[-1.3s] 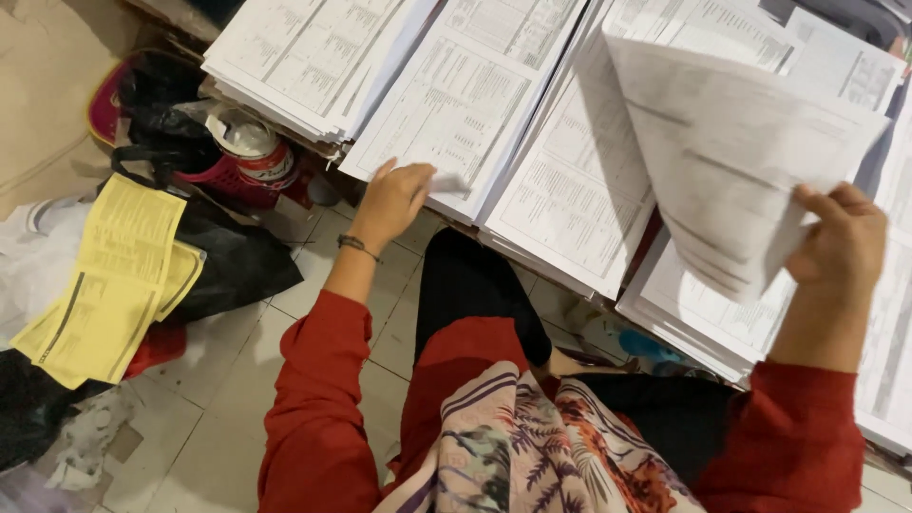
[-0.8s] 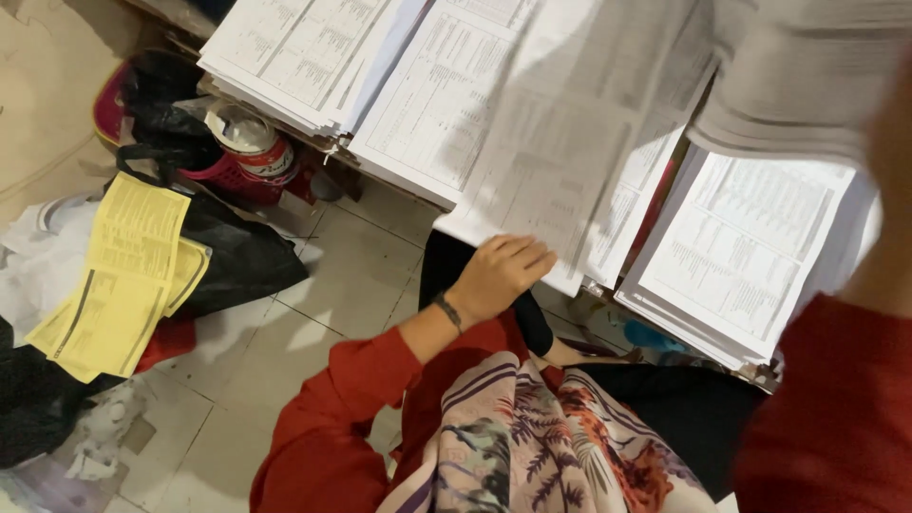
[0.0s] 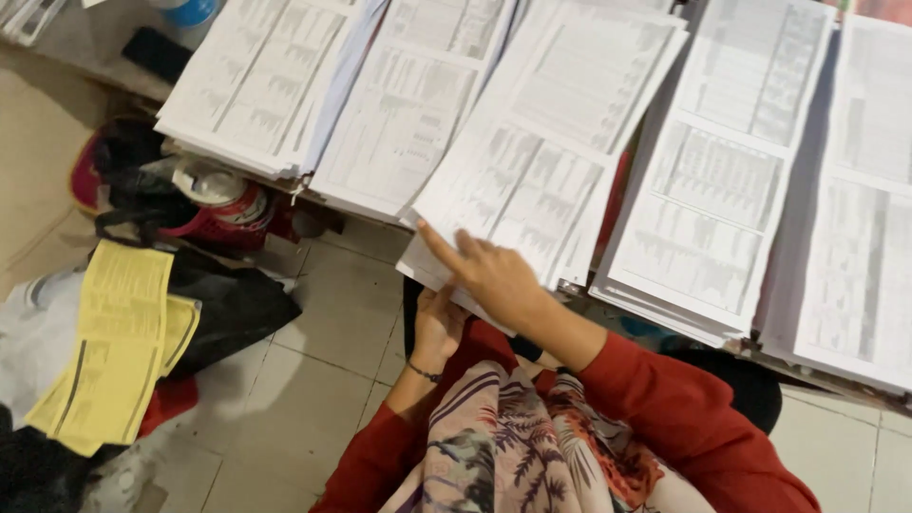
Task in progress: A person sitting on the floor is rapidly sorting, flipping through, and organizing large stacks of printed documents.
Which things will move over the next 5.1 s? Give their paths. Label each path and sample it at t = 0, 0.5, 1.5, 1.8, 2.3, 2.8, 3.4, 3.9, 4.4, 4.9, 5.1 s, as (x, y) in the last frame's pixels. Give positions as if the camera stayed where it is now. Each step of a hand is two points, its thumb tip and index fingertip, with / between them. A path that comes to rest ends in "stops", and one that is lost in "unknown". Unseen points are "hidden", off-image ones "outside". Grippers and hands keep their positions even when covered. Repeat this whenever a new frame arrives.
bundle of long white printed forms: (553, 150) (538, 149) (640, 169) (618, 205) (578, 224) (581, 218) (619, 214) (558, 216) (254, 72) (264, 51) (268, 49)
left hand: (447, 283)/(450, 274) (440, 260)/(425, 254) (370, 145)/(376, 132) (407, 175)/(399, 156) (401, 171)/(397, 154) (405, 168)/(406, 153) (401, 170)/(407, 170) (347, 222)/(356, 214) (230, 170)/(228, 157) (246, 132)/(247, 120) (252, 134)/(248, 120)
right hand: (464, 257)/(425, 222) (618, 238)/(611, 226) outside (794, 298)/(814, 267) (757, 269)/(760, 272) (750, 270)/(752, 262) (813, 290)/(813, 297) (788, 236)/(790, 229) (736, 264)/(733, 256) stops

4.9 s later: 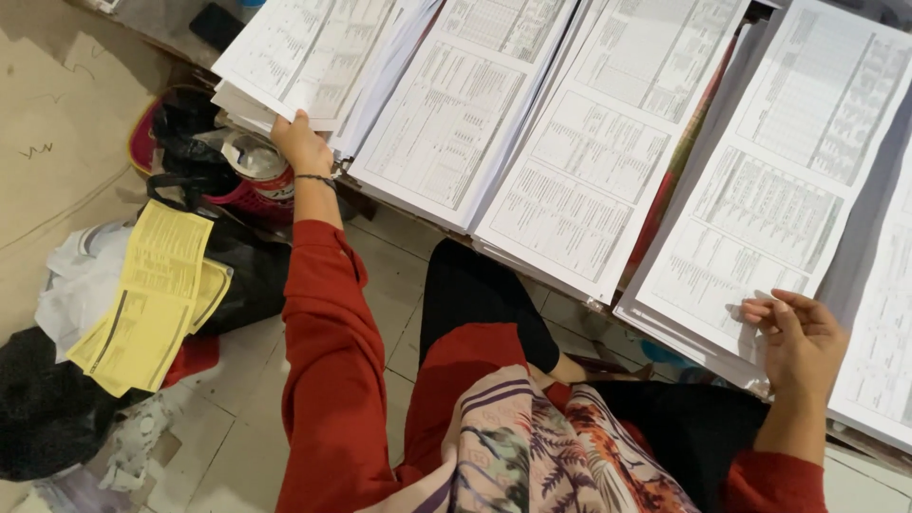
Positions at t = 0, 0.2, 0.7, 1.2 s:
bundle of long white printed forms: (328, 36) (331, 34) (362, 10) (362, 10)
left hand: (300, 113)/(302, 100) (305, 115)/(303, 101) (288, 133)/(262, 119) (653, 214)/(671, 204)
right hand: (781, 301)/(781, 293) (782, 300)/(784, 290) (775, 314)/(775, 303) outside

